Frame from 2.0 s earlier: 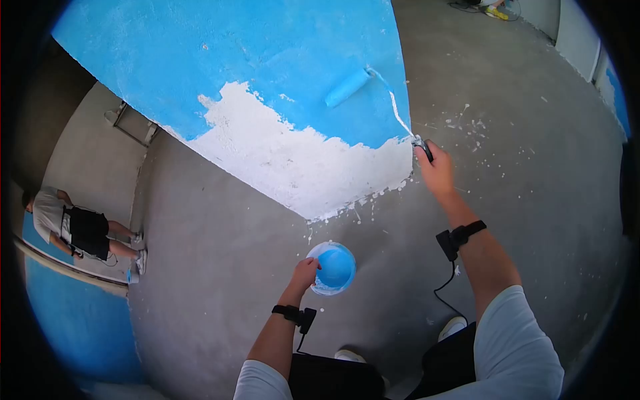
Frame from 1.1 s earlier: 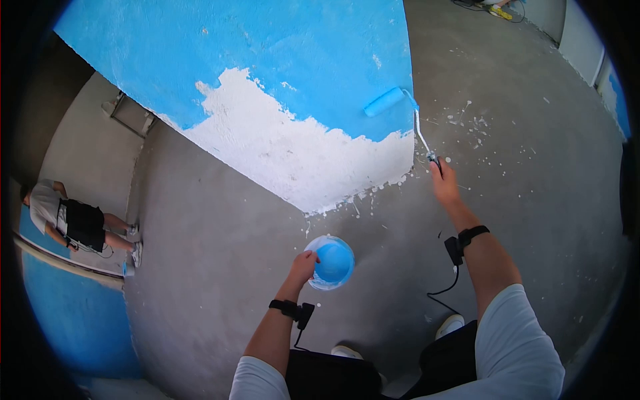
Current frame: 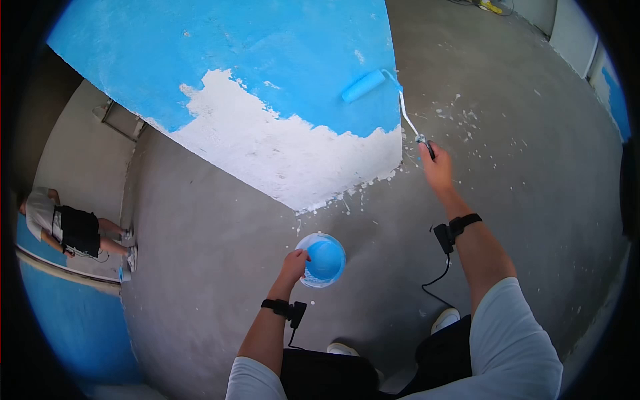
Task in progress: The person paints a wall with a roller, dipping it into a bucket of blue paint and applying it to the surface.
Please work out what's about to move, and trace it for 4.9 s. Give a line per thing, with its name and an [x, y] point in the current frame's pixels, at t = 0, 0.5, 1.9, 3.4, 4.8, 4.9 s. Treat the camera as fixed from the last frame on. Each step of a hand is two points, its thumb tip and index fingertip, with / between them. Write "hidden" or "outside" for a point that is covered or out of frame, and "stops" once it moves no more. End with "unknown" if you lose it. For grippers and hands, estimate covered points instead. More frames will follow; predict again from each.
blue paint roller: [398, 92] [416, 121] [415, 126] [404, 136] [406, 136] [411, 138]
right hand: [419, 146]/[424, 155] [432, 169]/[433, 184] [436, 170]/[443, 184] [434, 175]/[443, 182] [429, 175]/[435, 182] [436, 176]/[443, 185]

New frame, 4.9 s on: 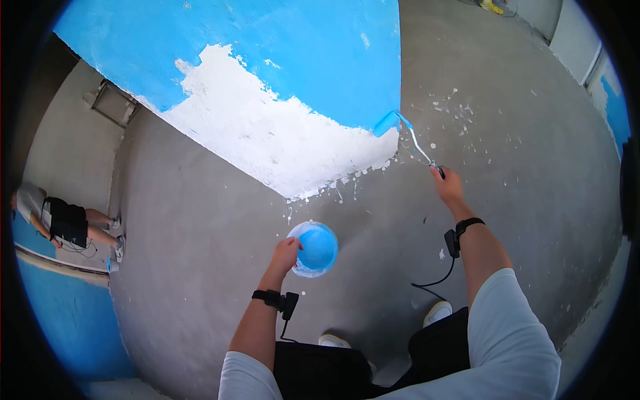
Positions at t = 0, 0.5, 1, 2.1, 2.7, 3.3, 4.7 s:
blue paint roller: [409, 128] [366, 86] [371, 76] [385, 69] [411, 116] [401, 101] [383, 120]
right hand: [433, 167]/[440, 176] [400, 136]/[406, 143] [394, 137]/[395, 144] [407, 131]/[410, 140] [430, 161]/[434, 171] [426, 149]/[432, 160] [409, 168]/[412, 170]

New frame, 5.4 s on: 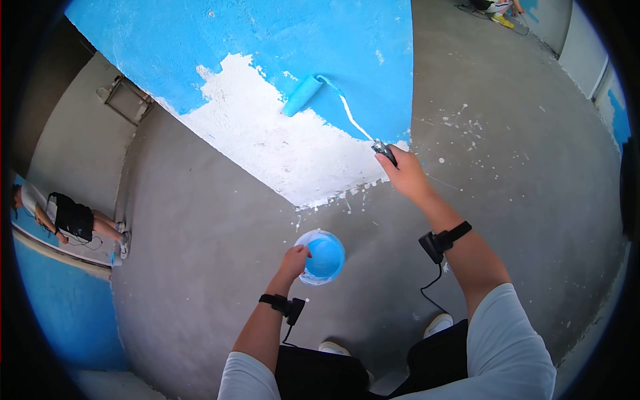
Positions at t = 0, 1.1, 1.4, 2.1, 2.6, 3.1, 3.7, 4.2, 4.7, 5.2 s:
blue paint roller: [340, 100] [309, 96] [349, 122] [331, 126] [346, 127] [351, 114] [324, 118] [326, 130] [374, 144] [346, 140]
right hand: [379, 155]/[387, 161] [358, 152]/[374, 160] [381, 171]/[392, 174] [371, 170]/[385, 173] [386, 173]/[396, 174] [381, 166]/[391, 170] [368, 163]/[385, 165] [372, 170]/[385, 170] [406, 181]/[417, 180] [376, 184]/[387, 195]

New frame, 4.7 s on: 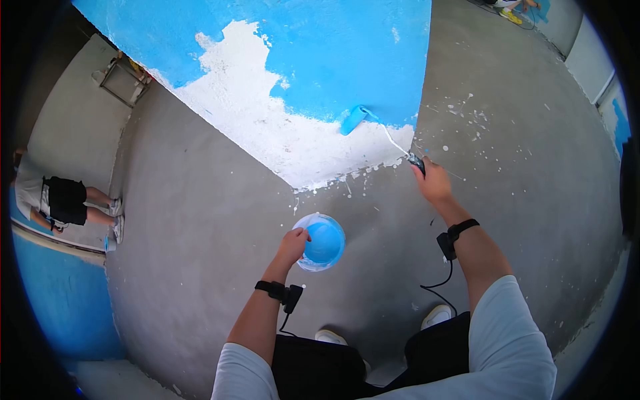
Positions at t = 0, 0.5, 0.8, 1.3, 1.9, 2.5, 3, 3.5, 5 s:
blue paint roller: [381, 126] [352, 120] [365, 129] [338, 117] [390, 139] [414, 143] [385, 148] [350, 155] [341, 232]
left hand: [306, 233]/[308, 241] [306, 234]/[308, 242] [306, 233]/[309, 242] [306, 234]/[308, 242] [306, 234]/[308, 243] [307, 234]/[309, 243] [308, 232]/[310, 241] [308, 234]/[310, 241] [287, 234]/[290, 238]
right hand: [413, 166]/[424, 166] [382, 168]/[393, 180] [388, 179]/[397, 193] [369, 170]/[381, 182] [416, 180]/[427, 188] [440, 181]/[450, 185] [419, 176]/[430, 176] [390, 174]/[401, 175] [374, 229]/[387, 231]

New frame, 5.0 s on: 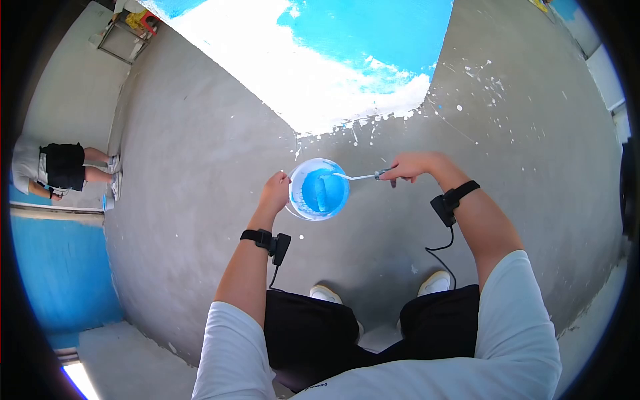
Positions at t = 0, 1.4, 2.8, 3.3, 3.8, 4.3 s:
left hand: [287, 178]/[289, 183] [287, 178]/[290, 181] [289, 179]/[290, 183] [298, 168]/[303, 171] [305, 172]/[309, 174] [304, 172]/[308, 175]
right hand: [381, 177]/[395, 183] [366, 181]/[368, 174] [391, 174]/[399, 169] [389, 180]/[398, 182] [391, 182]/[401, 183] [394, 182]/[403, 186]

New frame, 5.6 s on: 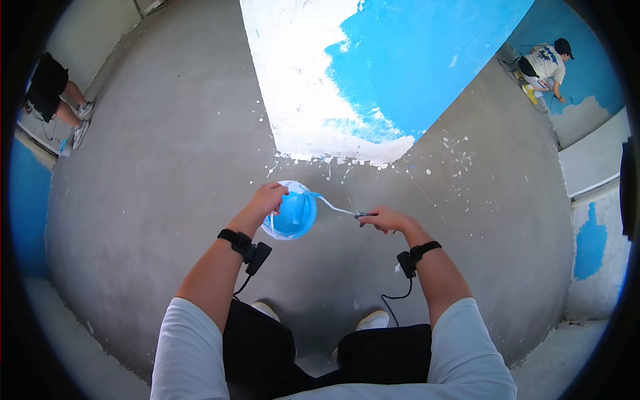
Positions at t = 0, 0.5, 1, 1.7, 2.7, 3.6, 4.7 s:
blue paint roller: [323, 203] [321, 204] [335, 197] [367, 135] [399, 135] [416, 139] [403, 134]
right hand: [360, 218]/[363, 227] [359, 218]/[364, 228] [375, 214]/[378, 220] [393, 180]/[399, 185] [419, 183]/[424, 189] [424, 187]/[428, 196] [417, 181]/[423, 189]

